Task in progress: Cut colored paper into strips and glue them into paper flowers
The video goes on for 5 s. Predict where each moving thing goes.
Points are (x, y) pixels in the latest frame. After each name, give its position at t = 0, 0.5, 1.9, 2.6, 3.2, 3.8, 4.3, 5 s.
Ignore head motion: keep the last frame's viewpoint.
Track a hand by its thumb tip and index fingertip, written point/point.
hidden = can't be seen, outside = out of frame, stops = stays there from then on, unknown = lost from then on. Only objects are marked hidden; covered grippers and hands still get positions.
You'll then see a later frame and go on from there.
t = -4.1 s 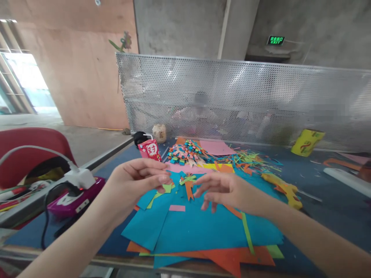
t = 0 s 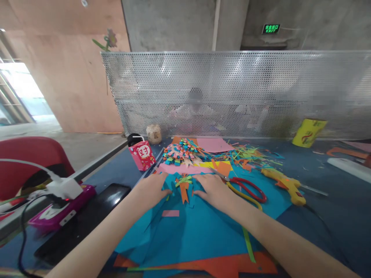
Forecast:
yellow hot glue gun: (286, 183) (286, 183) (271, 172) (276, 149) (271, 148) (267, 146) (279, 143) (329, 143)
cut blue paper sheet: (157, 201) (166, 210) (156, 217) stops
left hand: (169, 190)/(169, 178) (189, 193)/(191, 177) (194, 174)/(196, 174) (191, 170)/(188, 174) (194, 176)/(191, 179) (223, 168)/(226, 168) (251, 152)/(252, 153) (233, 146)/(228, 148)
right hand: (197, 194)/(193, 179) (201, 193)/(196, 179) (264, 169)/(280, 178) (274, 155)/(287, 156) (268, 155)/(282, 153) (261, 153)/(274, 150) (270, 150)/(283, 150) (312, 151)/(335, 153)

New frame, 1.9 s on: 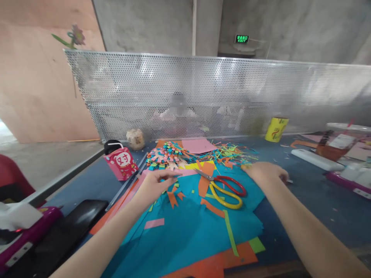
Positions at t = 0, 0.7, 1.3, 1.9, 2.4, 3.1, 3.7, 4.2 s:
yellow hot glue gun: (248, 168) (250, 147) (246, 146) (243, 144) (254, 140) (292, 137) (245, 143) (260, 106)
short blue paper strip: hidden hidden hidden hidden hidden (211, 146) (195, 156) (178, 166)
left hand: (178, 178)/(180, 178) (174, 175)/(171, 179) (178, 180)/(175, 184) (206, 168)/(209, 169) (231, 151)/(232, 151) (214, 147)/(210, 149) (197, 153)/(192, 157) (180, 165)/(176, 171)
right hand: (243, 166)/(256, 172) (250, 152)/(260, 152) (246, 153)/(256, 149) (239, 151)/(250, 148) (246, 148)/(257, 146) (279, 145)/(295, 146) (244, 151)/(251, 146) (250, 120)/(258, 118)

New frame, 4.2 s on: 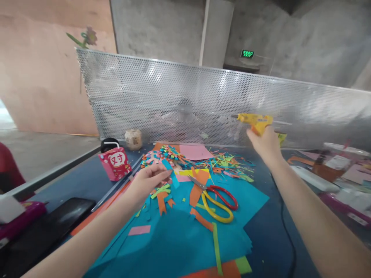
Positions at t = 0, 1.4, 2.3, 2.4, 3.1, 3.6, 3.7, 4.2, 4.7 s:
yellow hot glue gun: (257, 121) (203, 179) hidden hidden (257, 199) stops
paper flower with orange ribbon tails: (161, 194) (161, 194) (161, 194) (161, 194) (158, 196) (177, 173) (175, 178) (164, 205) (171, 198)
short blue paper strip: (171, 173) (168, 182) (154, 167) (154, 166) (151, 168) (138, 164) (140, 165) (152, 171) (147, 169)
left hand: (173, 172)/(168, 177) (170, 181)/(167, 184) (156, 166)/(152, 173) (155, 165)/(152, 171) (151, 165)/(147, 171) (141, 161)/(137, 168) (142, 163)/(138, 169) (154, 169)/(150, 176) (146, 168)/(144, 173)
right hand: (247, 133)/(255, 132) (210, 187)/(211, 183) unknown

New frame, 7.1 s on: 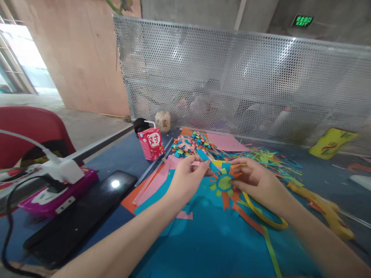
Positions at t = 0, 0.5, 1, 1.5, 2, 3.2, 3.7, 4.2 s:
paper flower with orange ribbon tails: (224, 183) (224, 182) (225, 181) (227, 175) (229, 172) (225, 176) (222, 177) (220, 179)
short blue paper strip: (208, 161) (208, 161) (209, 160) (213, 159) (218, 189) hidden (209, 151) (205, 154)
left hand: (210, 160)/(206, 167) (210, 158)/(207, 163) (211, 157)/(207, 165) (207, 151)/(209, 160) (223, 178)/(220, 169) (224, 182)/(221, 167) (206, 157)/(208, 156) (213, 162)/(206, 161)
right hand: (230, 181)/(230, 166) (230, 181)/(231, 165) (231, 181)/(231, 164) (236, 174)/(235, 165) (246, 191)/(239, 188) (245, 197)/(233, 195) (229, 176)/(233, 171) (227, 179)/(229, 174)

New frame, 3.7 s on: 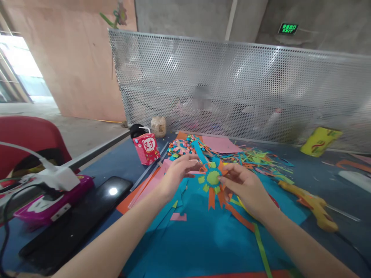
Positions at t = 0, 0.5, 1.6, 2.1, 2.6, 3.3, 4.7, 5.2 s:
yellow hot glue gun: (312, 202) (312, 202) (312, 202) (312, 202) (312, 202) (312, 202) (318, 211) (315, 189)
paper flower with orange ribbon tails: (213, 178) (211, 180) (219, 166) (212, 170) (188, 155) (193, 149) (190, 152) (195, 156)
short blue paper strip: (200, 154) (196, 156) (210, 163) (213, 206) (205, 168) (195, 167) (200, 169) (206, 166)
left hand: (197, 159)/(200, 159) (204, 164)/(198, 163) (206, 168)/(206, 165) (211, 177)/(205, 168) (195, 159)/(189, 160) (193, 155)/(192, 153) (195, 156)/(191, 158) (199, 161)/(194, 164)
right hand: (219, 177)/(223, 172) (218, 180)/(220, 175) (226, 171)/(228, 169) (228, 172)/(223, 167) (253, 201)/(253, 196) (238, 194)/(248, 186) (279, 180)/(293, 189) unknown

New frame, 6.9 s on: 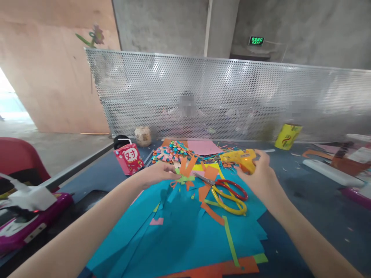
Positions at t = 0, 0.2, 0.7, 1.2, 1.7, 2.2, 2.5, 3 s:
yellow hot glue gun: (241, 158) (233, 153) (199, 167) (196, 169) (190, 172) (189, 173) (189, 173) (224, 164)
paper flower with orange ribbon tails: (185, 177) (175, 161) (175, 168) (175, 169) (175, 170) (174, 171) (174, 171) (172, 167)
short blue paper strip: (173, 194) (174, 175) hidden hidden hidden hidden hidden (176, 182)
left hand: (182, 177)/(177, 181) (176, 164)/(173, 167) (174, 169)/(171, 173) (175, 172)/(170, 176) (176, 171)/(171, 176) (175, 171)/(169, 176) (175, 172)/(168, 176) (172, 168)/(170, 169)
right hand: (237, 166)/(255, 150) (228, 163)/(247, 141) (207, 175)/(216, 154) (206, 177)/(212, 156) (205, 179)/(208, 159) (206, 180)/(208, 161) (207, 180)/(208, 162) (226, 173)/(239, 152)

